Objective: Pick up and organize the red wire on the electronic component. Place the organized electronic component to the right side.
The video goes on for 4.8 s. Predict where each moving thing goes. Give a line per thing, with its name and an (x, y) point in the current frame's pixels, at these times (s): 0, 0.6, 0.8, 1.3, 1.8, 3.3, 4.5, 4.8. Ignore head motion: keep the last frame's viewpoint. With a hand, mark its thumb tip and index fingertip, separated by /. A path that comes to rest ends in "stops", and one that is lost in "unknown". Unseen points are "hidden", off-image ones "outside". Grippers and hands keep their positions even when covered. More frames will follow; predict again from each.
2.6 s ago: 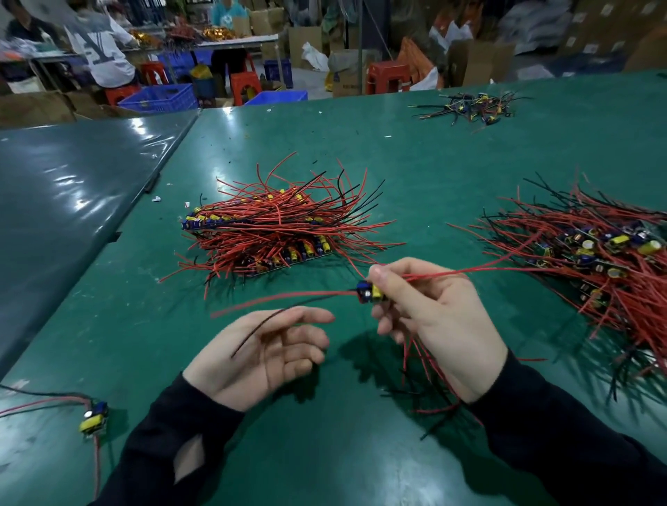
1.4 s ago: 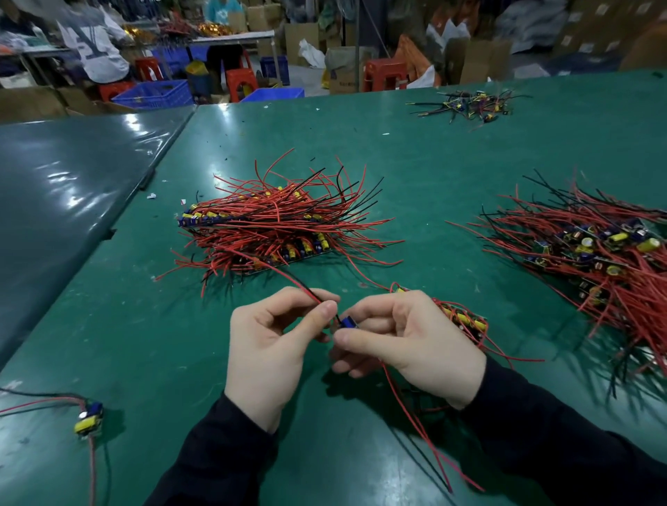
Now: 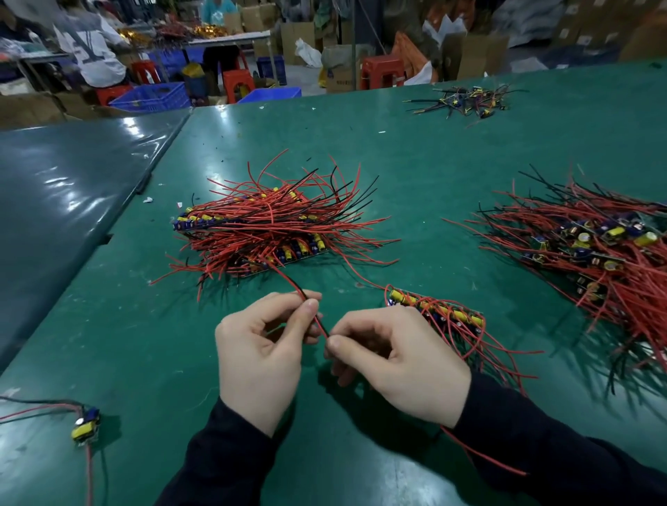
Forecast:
small circuit board with red and black wires: (336, 342) (348, 341) (349, 340) (342, 334) (509, 230) hidden hidden hidden
small circuit board with red and black wires: hidden hidden hidden hidden hidden (356, 334) (326, 299) (349, 318)
strip of wired circuit boards: (440, 316) (440, 316) (440, 316) (440, 316) (440, 316) (405, 354) (447, 316) (447, 316)
left hand: (311, 302)/(321, 315) (304, 291)/(319, 299) (310, 294)/(325, 297) (224, 271)/(247, 277) (256, 260)/(304, 278) (367, 339)/(361, 343) (340, 318)/(339, 286) (362, 343)/(369, 310)
right hand: (329, 338)/(333, 363) (343, 334)/(345, 352) (346, 334)/(347, 353) (335, 357)/(323, 326) (622, 263)/(580, 263) (360, 348)/(368, 349) (404, 325)/(358, 294) (385, 336)/(352, 317)

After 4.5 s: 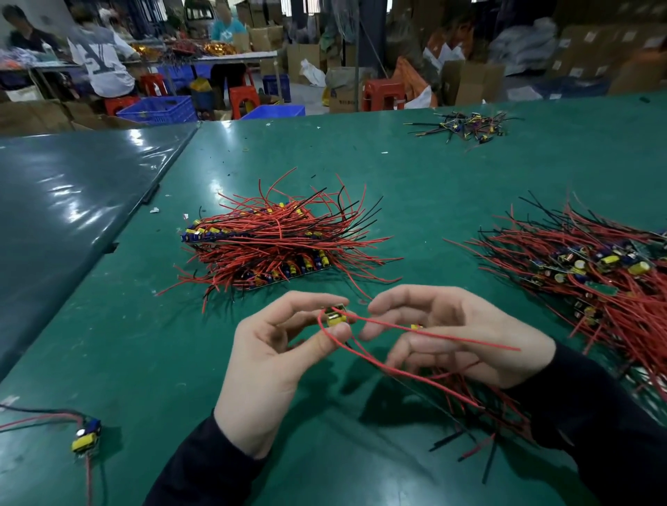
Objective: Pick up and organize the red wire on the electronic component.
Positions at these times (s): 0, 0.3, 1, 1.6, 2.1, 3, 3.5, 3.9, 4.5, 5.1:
small circuit board with red and black wires: (336, 317) (358, 336) (382, 386) (377, 374) (359, 357) (378, 395) (381, 416) (383, 427) (385, 439) (373, 376)
left hand: (350, 336)/(348, 304) (371, 362)/(377, 328) (396, 397)/(387, 373) (367, 339)/(361, 349) (353, 333)/(366, 337) (361, 330)/(356, 341) (326, 318)/(335, 317) (311, 313)/(319, 307) (283, 292)/(297, 300) (259, 275)/(310, 292)
right hand: (413, 345)/(366, 313) (393, 355)/(360, 335) (372, 372)/(368, 399) (353, 354)/(354, 369) (351, 354)/(362, 374) (346, 367)/(351, 396) (341, 388)/(351, 420) (343, 400)/(347, 433) (340, 412)/(352, 449) (354, 345)/(351, 360)

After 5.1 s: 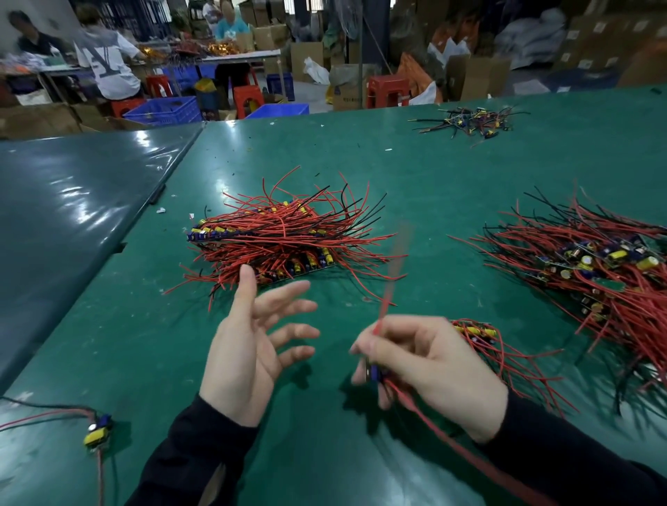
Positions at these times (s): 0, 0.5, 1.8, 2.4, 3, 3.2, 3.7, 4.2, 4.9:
small circuit board with red and black wires: (376, 371) (393, 313) (358, 352) (382, 384) (373, 377) (384, 390) (368, 401) (369, 396) (305, 373)
left hand: (263, 272)/(314, 289) (365, 335)/(378, 328) (346, 324)/(358, 335) (373, 349)/(375, 336) (348, 328)/(362, 348) (332, 324)/(351, 317) (326, 316)/(342, 325) (293, 292)/(306, 299) (213, 274)/(235, 285)
right hand: (357, 341)/(355, 355) (380, 329)/(402, 318) (351, 358)/(343, 372) (354, 358)/(350, 390) (358, 359)/(372, 391) (357, 366)/(368, 394) (346, 383)/(365, 407) (348, 379)/(364, 407) (335, 400)/(333, 435)

